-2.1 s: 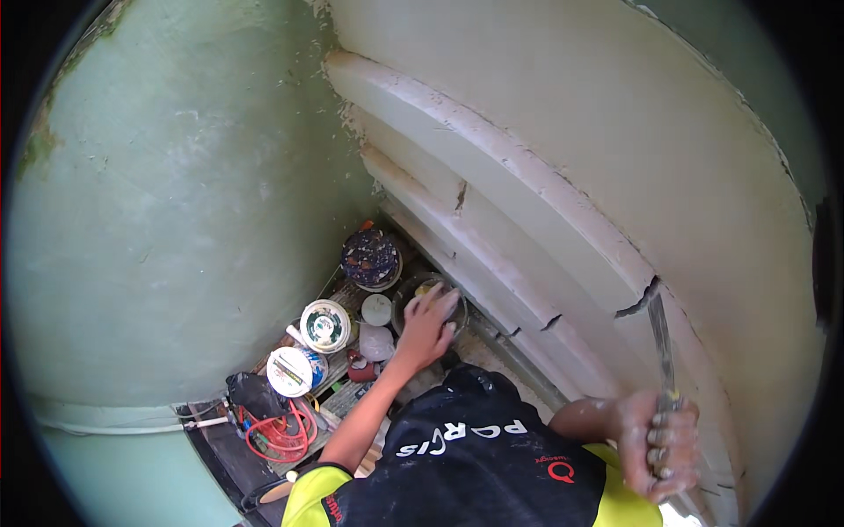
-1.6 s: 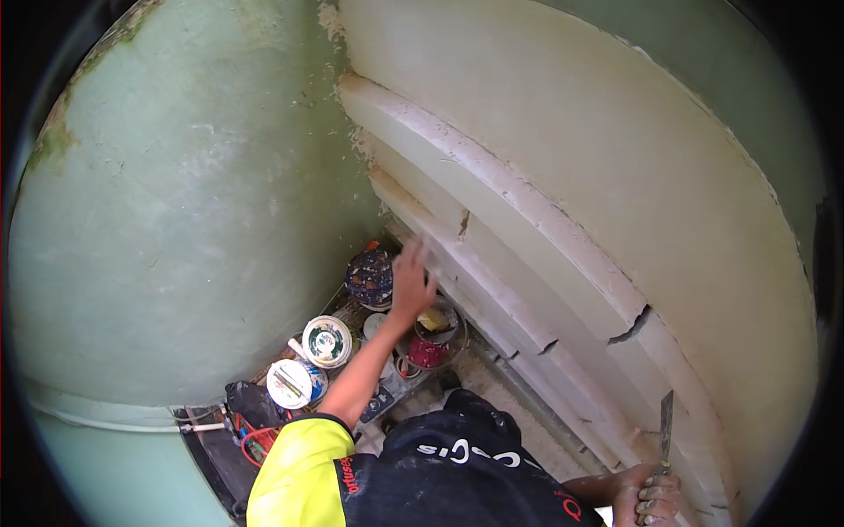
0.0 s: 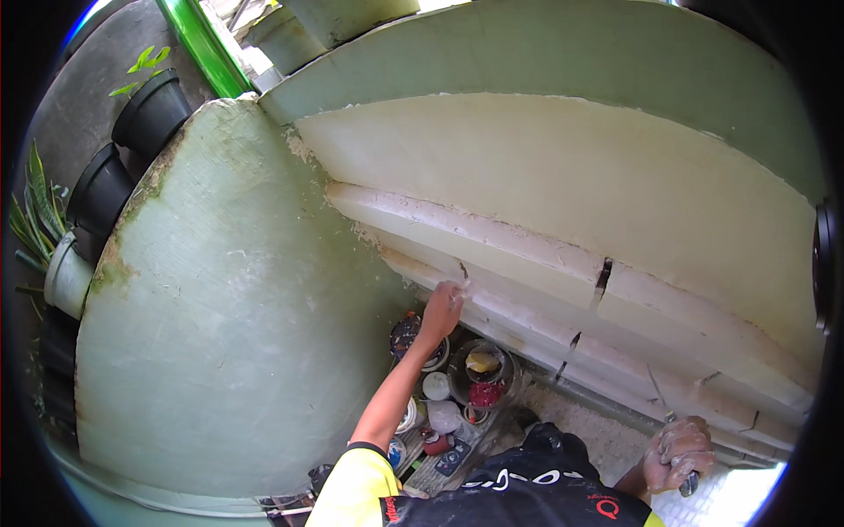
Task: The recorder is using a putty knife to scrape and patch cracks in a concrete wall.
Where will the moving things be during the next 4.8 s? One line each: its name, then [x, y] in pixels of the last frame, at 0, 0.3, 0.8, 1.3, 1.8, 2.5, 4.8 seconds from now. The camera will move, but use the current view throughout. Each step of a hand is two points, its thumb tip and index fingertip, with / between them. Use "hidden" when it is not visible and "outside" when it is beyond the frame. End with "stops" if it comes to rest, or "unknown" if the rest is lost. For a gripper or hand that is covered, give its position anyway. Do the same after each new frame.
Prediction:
metal putty knife with dark handle: hidden [663, 405] [661, 377] [620, 357] [639, 373] outside hidden
left hand: [464, 299]/[459, 285] [466, 274]/[453, 273] [468, 272]/[452, 271] [467, 288]/[460, 280] [498, 327]/[498, 303] [592, 386]/[597, 354] [761, 436]/[758, 417]

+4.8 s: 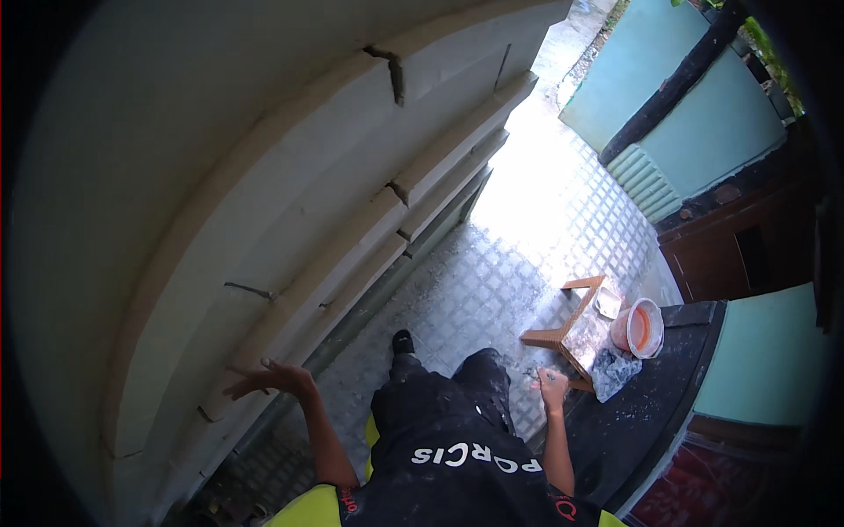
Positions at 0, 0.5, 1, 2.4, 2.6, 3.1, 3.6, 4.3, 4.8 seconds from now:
metal putty knife with dark handle: [538, 378] [560, 305] [482, 169] [484, 154] [483, 160] [489, 156] [483, 154] [478, 160] [480, 164]
left hand: [262, 363]/[228, 374] [259, 265]/[212, 294] [220, 278]/[183, 329] unknown
right hand: [536, 374]/[536, 375] [559, 302]/[552, 298] [489, 186]/[487, 167] [486, 158]/[490, 158] [487, 164]/[492, 163] [488, 165]/[494, 165] [482, 159]/[489, 160] [475, 166]/[484, 167] [480, 163]/[484, 168]

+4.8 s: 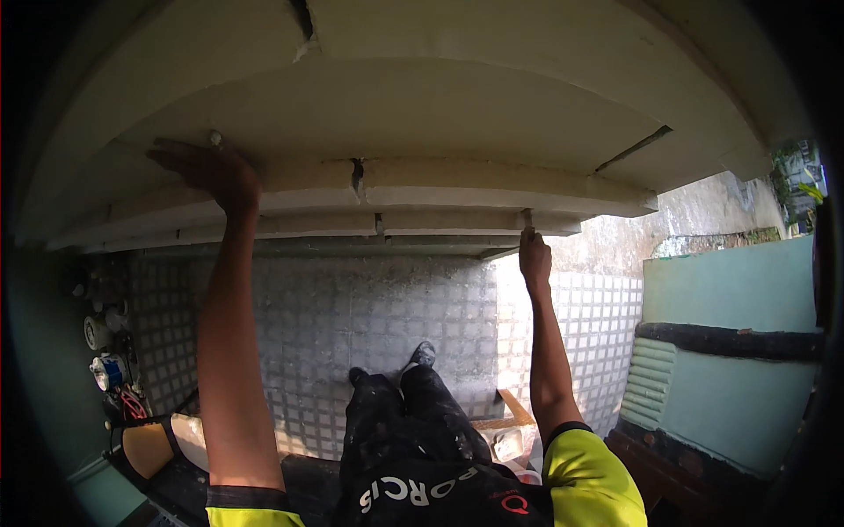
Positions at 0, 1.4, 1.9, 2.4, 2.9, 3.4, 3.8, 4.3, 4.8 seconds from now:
metal putty knife with dark handle: [529, 228] hidden [466, 376] [307, 251] [298, 239] [280, 235] [280, 224] [275, 227] [275, 256]
left hand: [214, 130]/[156, 143] [295, 258]/[276, 235] [308, 241]/[288, 213] [289, 311]/[270, 291] [285, 399]/[271, 393] [303, 405]/[295, 393] [301, 409]/[296, 399] [304, 405]/[298, 395] [308, 406]/[303, 397]
right hand: [529, 227]/[529, 235] [427, 479]/[437, 481] [457, 388]/[466, 392] [311, 273]/[319, 277] [293, 252]/[302, 257] [273, 248]/[284, 253] [271, 236]/[282, 242] [268, 236]/[279, 245] [269, 270]/[277, 272]

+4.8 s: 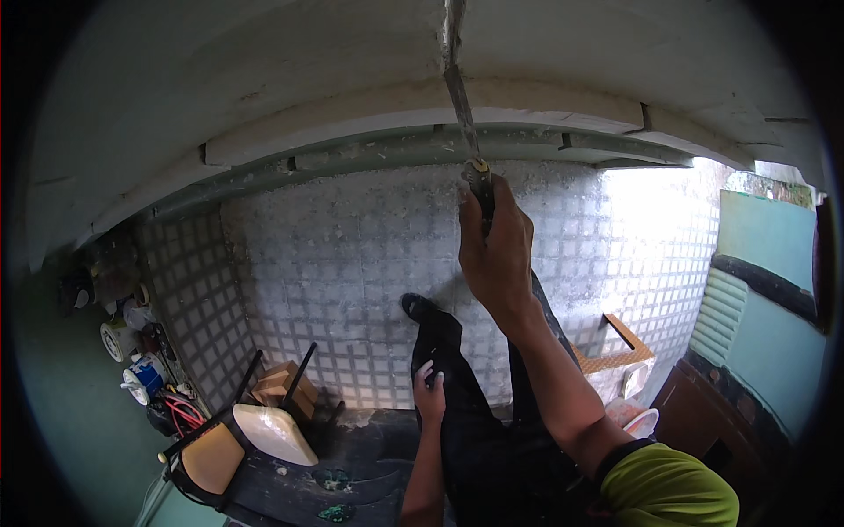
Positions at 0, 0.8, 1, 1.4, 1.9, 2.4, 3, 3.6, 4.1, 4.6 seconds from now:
metal putty knife with dark handle: [476, 163] [460, 91] [453, 109] [446, 120] [540, 141] [571, 110] [553, 127] [498, 95] [513, 86] [538, 89]
left hand: [441, 376]/[431, 364] [456, 372]/[445, 360] [458, 371]/[446, 359] [459, 369]/[446, 359] [452, 371]/[440, 361] [462, 372]/[448, 361] [467, 377]/[451, 365] stops
right hand: [465, 194]/[476, 196] [439, 102]/[451, 122] [436, 120]/[452, 135] [436, 132]/[451, 143] [571, 187]/[586, 157] [758, 145]/[675, 173] [688, 180]/[599, 172] [650, 71]/[593, 135] [684, 85]/[610, 131] [626, 51]/[586, 105]

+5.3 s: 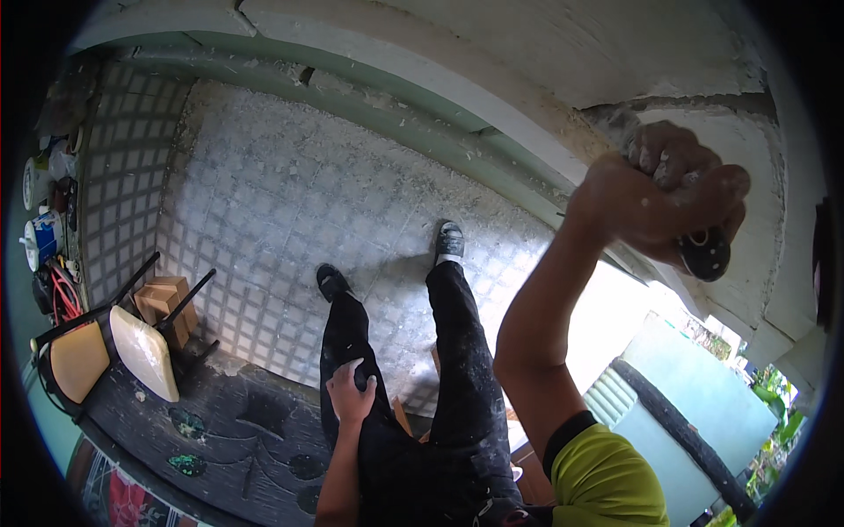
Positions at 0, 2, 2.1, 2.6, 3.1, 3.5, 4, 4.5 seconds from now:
metal putty knife with dark handle: [649, 161] [692, 393] [688, 393] [690, 385] [685, 381] [682, 383] [681, 371] [672, 369]
left hand: [371, 382]/[358, 364] [497, 161]/[495, 91] [491, 174]/[494, 108] [491, 178]/[493, 105] [539, 192]/[546, 133] [540, 182]/[538, 132] [554, 186]/[556, 124] [560, 216]/[583, 173]
right hand: [740, 299]/[727, 232] [686, 389]/[688, 391] [682, 389]/[684, 391] [684, 381]/[684, 385] [678, 379]/[677, 380] [681, 376]/[678, 378] [679, 362]/[674, 371] [659, 369]/[664, 370]

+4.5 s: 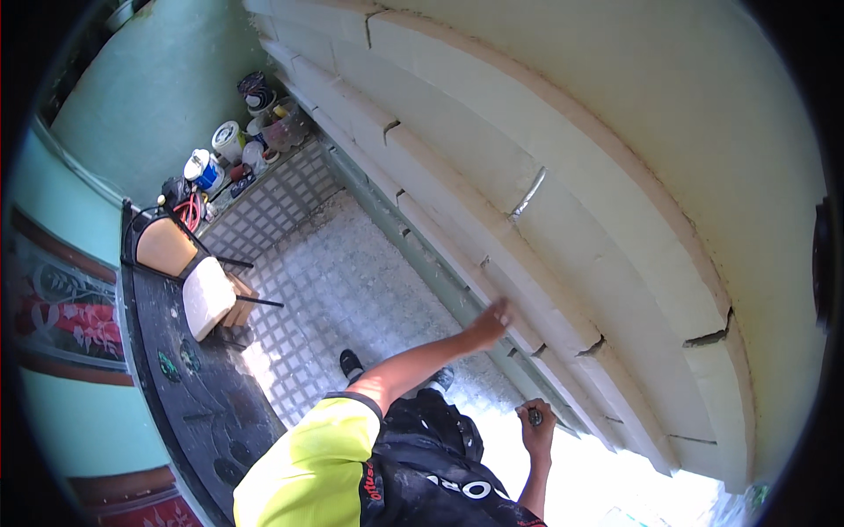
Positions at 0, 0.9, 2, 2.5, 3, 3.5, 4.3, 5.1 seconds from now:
metal putty knife with dark handle: [531, 415] [520, 421] [480, 351] [396, 332] [362, 260] [343, 151] [339, 122] [342, 124]
left hand: [491, 333]/[508, 314] [509, 273]/[511, 236] [328, 371]/[326, 359] [242, 341]/[247, 333] [262, 245]/[267, 233] [307, 208]/[315, 194] [326, 108]/[330, 115] [320, 133]/[318, 124]
right hand: [520, 410]/[524, 413] [512, 413]/[516, 415] [466, 356]/[476, 353] [402, 325]/[399, 326] [357, 251]/[362, 254] [342, 151]/[347, 148] [329, 111]/[326, 127] [327, 124]/[330, 135]

